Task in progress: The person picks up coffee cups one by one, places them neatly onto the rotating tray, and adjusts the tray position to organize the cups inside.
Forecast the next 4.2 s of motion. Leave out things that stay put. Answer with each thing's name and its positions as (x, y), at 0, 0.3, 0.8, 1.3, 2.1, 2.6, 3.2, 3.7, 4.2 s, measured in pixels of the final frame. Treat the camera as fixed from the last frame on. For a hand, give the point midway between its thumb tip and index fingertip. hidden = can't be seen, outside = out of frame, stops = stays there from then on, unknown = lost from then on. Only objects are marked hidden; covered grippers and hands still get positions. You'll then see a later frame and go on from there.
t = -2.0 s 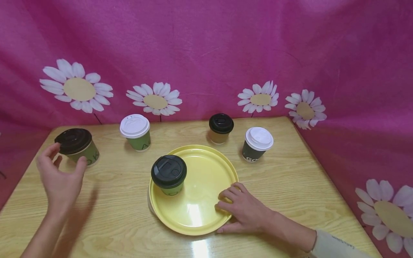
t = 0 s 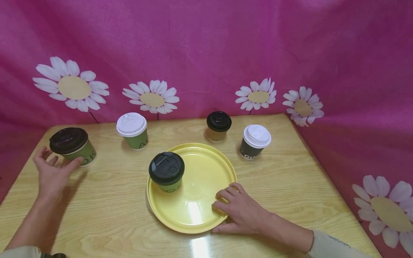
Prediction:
green coffee cup with black lid: (73, 145) (73, 145) (73, 146) (73, 146) (73, 145) (74, 146) (75, 146) (83, 147) (83, 150)
left hand: (73, 151) (75, 150) (77, 150) (80, 149) (82, 147) (83, 146) (85, 145) (93, 146) (94, 150)

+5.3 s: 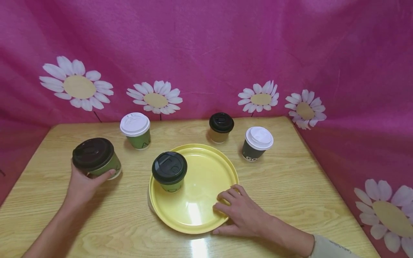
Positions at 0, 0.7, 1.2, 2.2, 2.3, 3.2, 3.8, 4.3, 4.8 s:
green coffee cup with black lid: (97, 158) (105, 165) (111, 170) (123, 184) (125, 186) (136, 193) (151, 198) (160, 200) (166, 206)
left hand: (109, 158) (120, 164) (127, 169) (137, 184) (139, 185) (151, 193) (161, 197) (169, 199) (174, 203)

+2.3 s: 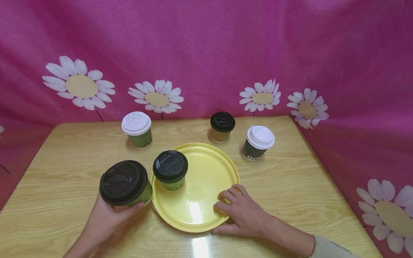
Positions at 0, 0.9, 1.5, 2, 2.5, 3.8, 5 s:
green coffee cup with black lid: (127, 184) (137, 191) (152, 197) (160, 199) (167, 205) (176, 207) (178, 207)
left hand: (140, 184) (152, 191) (162, 196) (169, 198) (175, 202) (182, 204) (184, 204)

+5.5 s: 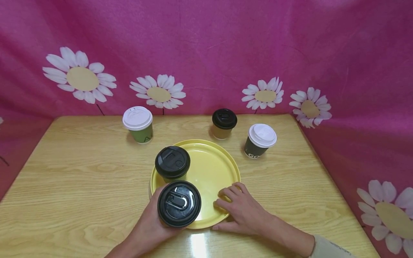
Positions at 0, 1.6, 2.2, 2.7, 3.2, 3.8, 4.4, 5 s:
green coffee cup with black lid: (179, 204) (181, 201) (182, 200) (181, 197) stops
left hand: (186, 201) (184, 200) (183, 199) (182, 197) (180, 197) (177, 196) (164, 193) (169, 194)

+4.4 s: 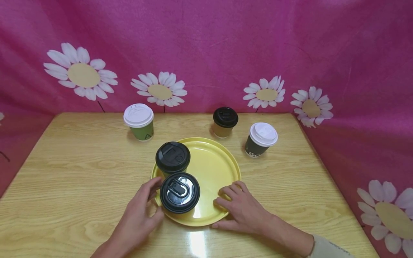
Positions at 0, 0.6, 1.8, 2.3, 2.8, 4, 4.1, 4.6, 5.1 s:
green coffee cup with black lid: (180, 193) (180, 193) (181, 192) (180, 192) (179, 191) (177, 189) (176, 189) (176, 188) (175, 186)
left hand: (165, 191) (170, 191) (191, 200) (191, 200) (190, 198) (188, 197) (188, 196) (187, 195) (185, 193)

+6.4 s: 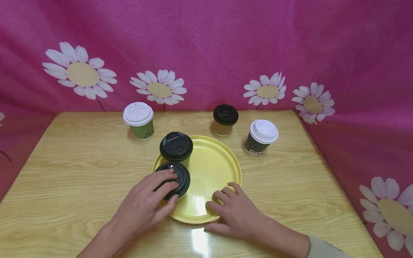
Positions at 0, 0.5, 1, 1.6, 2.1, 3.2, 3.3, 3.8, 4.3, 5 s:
green coffee cup with black lid: (172, 182) (172, 182) (172, 182) (173, 182) (172, 181) (170, 176) (169, 175) (169, 174) stops
green coffee cup with black lid: (177, 150) (177, 151) (177, 151) (178, 150) (179, 149) (182, 147) (182, 146) (183, 147) (184, 146) (186, 145)
left hand: (181, 188) (181, 188) (181, 188) (181, 188) (180, 186) (177, 181) (176, 181) (175, 180) (175, 178) (174, 176)
right hand: (212, 215) (218, 208) (225, 199) (225, 200) (223, 201) (219, 206) (219, 207) (218, 208) (217, 209) (215, 210)

